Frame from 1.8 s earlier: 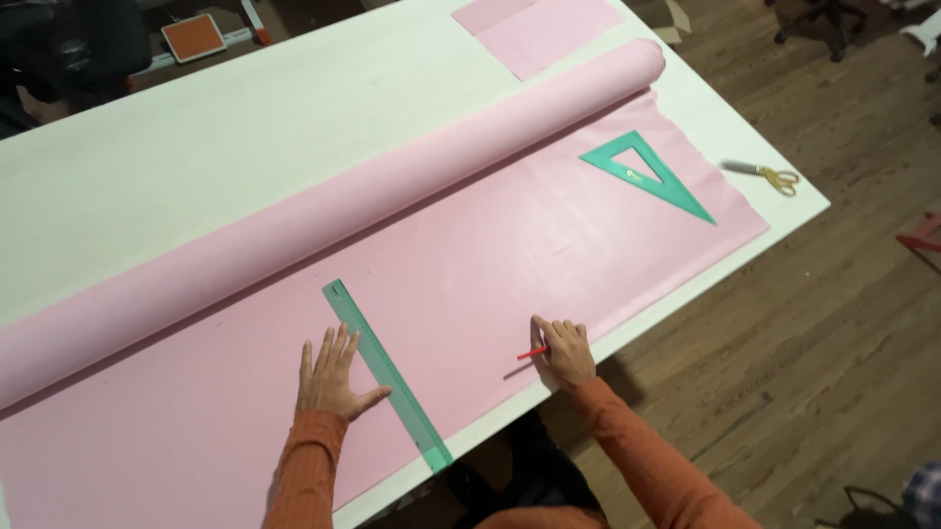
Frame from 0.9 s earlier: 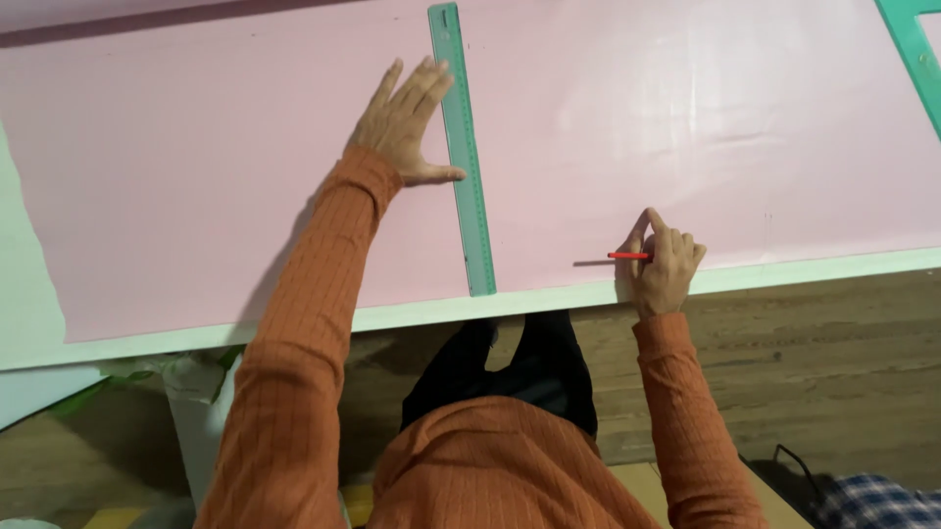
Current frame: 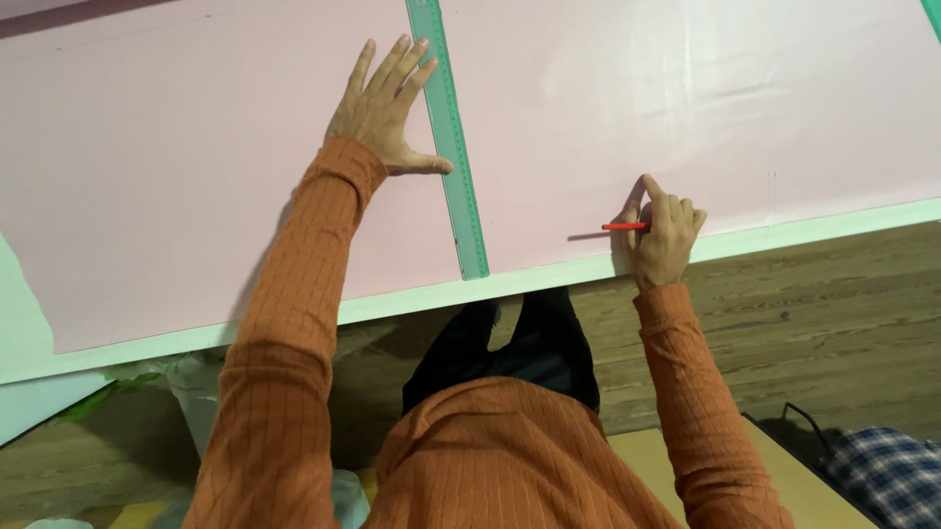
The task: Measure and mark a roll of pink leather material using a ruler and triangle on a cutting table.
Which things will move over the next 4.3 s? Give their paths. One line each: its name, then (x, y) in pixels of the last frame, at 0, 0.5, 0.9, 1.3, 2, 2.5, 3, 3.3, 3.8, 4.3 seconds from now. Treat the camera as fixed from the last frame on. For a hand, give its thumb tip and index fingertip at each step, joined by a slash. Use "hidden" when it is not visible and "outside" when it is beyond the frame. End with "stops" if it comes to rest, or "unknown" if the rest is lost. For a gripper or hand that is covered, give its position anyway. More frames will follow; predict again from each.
green straight ruler: (448, 132) (450, 136) (443, 120) (441, 128) (443, 122) (440, 127) (437, 126) (437, 117) (407, 160) (325, 203)
red pencil: (626, 226) (626, 226) (635, 221) (636, 162) (561, 114) outside (491, 46) (533, 278) (630, 301) (609, 259)
left hand: (450, 176)/(434, 57) (450, 178)/(434, 59) (448, 173)/(430, 56) (444, 176)/(428, 62) (447, 172)/(431, 55) (444, 174)/(429, 60) (441, 175)/(429, 62) (442, 169)/(426, 54) (414, 198)/(390, 89) (323, 230)/(271, 206)
right hand: (637, 199)/(649, 176) (637, 204)/(648, 178) (644, 190)/(651, 168) (643, 124)/(623, 101) (540, 92)/(545, 89) outside (466, 33)/(472, 38) (500, 273)/(508, 270) (603, 283)/(608, 275) (601, 266)/(600, 254)

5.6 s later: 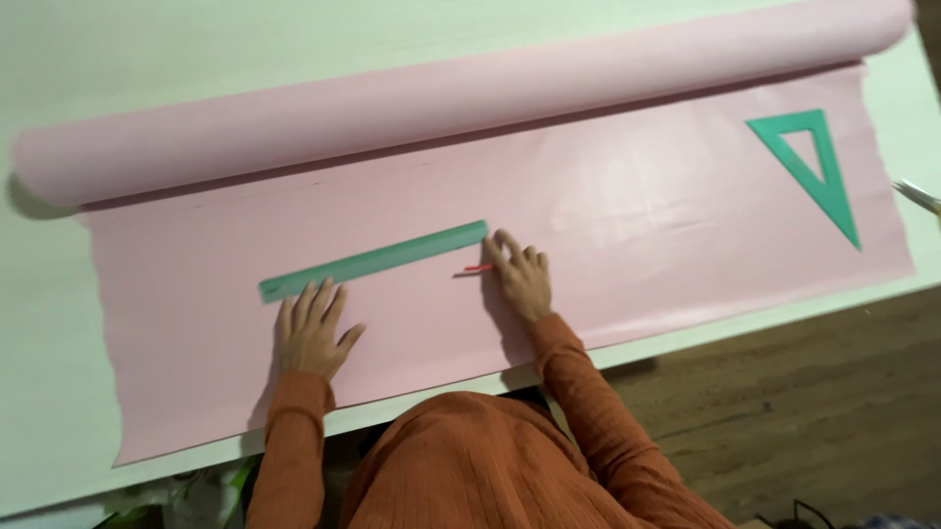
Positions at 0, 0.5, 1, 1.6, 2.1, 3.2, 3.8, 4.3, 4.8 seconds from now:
green straight ruler: (373, 262) (383, 243) (383, 244) (386, 245) (418, 242) (433, 242) (435, 239) (436, 241) (424, 245)
red pencil: (481, 267) (488, 261) (489, 267) (492, 269) (470, 222) (356, 234) (354, 232) (380, 216) (407, 212)
left hand: (361, 327)/(338, 287) (361, 308)/(333, 265) (361, 312)/(330, 261) (364, 313)/(331, 261) (394, 317)/(361, 259) (408, 315)/(384, 287) (412, 315)/(385, 286) (418, 321)/(387, 273) (418, 324)/(378, 262)
right hand: (498, 265)/(489, 237) (507, 256)/(501, 228) (508, 259)/(502, 229) (505, 261)/(502, 231) (463, 201)/(440, 224) (323, 247)/(337, 242) (324, 245)/(335, 239) (347, 228)/(359, 222) (373, 223)/(386, 217)

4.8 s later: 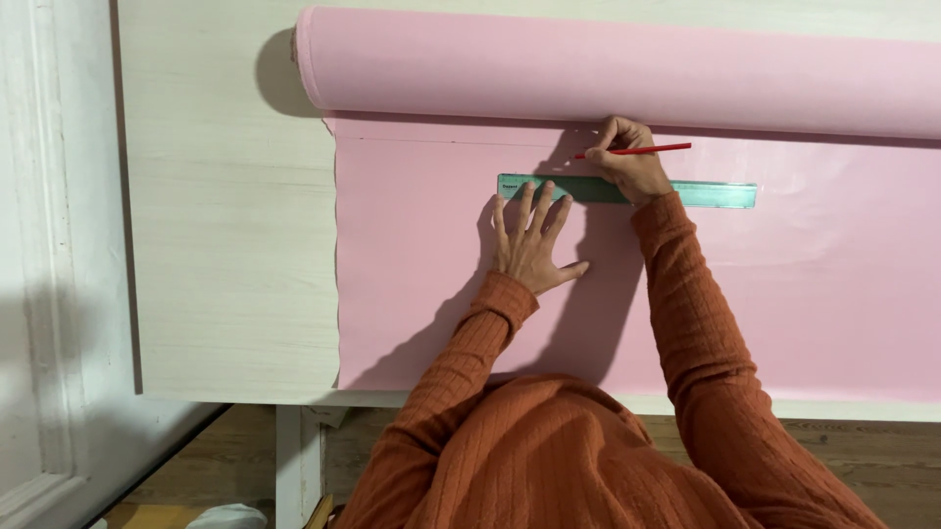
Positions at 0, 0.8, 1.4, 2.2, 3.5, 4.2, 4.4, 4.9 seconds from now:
green straight ruler: (625, 191) (632, 193) (626, 192) (632, 197) (611, 279) (618, 288) stops
red pencil: (635, 150) (580, 165) (554, 167) (559, 167) (672, 363) (722, 351) stops
left hand: (585, 271)/(567, 195) (588, 270)/(558, 215) (586, 261)/(553, 223) (575, 258)/(558, 224) (572, 332)/(553, 281) (563, 326)/(549, 293) stops
right hand: (586, 151)/(608, 149) (536, 168)/(553, 165) (513, 173)/(530, 170) (518, 172)/(536, 170) (694, 324)/(676, 298) (718, 317)/(733, 299) stops

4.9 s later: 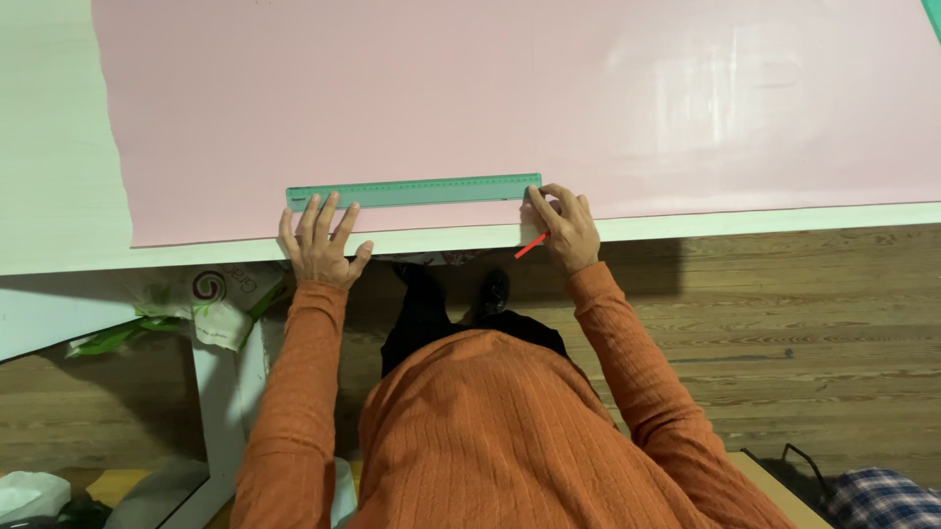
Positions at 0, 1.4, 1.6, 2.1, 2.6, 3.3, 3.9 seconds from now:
green straight ruler: (415, 191) (458, 190) (457, 191) (460, 194) (444, 192) stops
red pencil: (532, 245) (357, 169) (358, 169) (370, 164) (398, 128) (384, 146) (355, 172)
left hand: (372, 239)/(355, 206) (406, 263)/(395, 224) (406, 262)/(396, 222) (410, 266)/(397, 224) (408, 266)/(383, 207) (408, 266)/(384, 212) (409, 265)/(389, 227)
right hand: (525, 208)/(532, 187) (325, 180)/(342, 173) (326, 180)/(343, 175) (339, 167)/(348, 165) (363, 122)/(377, 126) (349, 151)/(357, 149) (323, 183)/(338, 177)

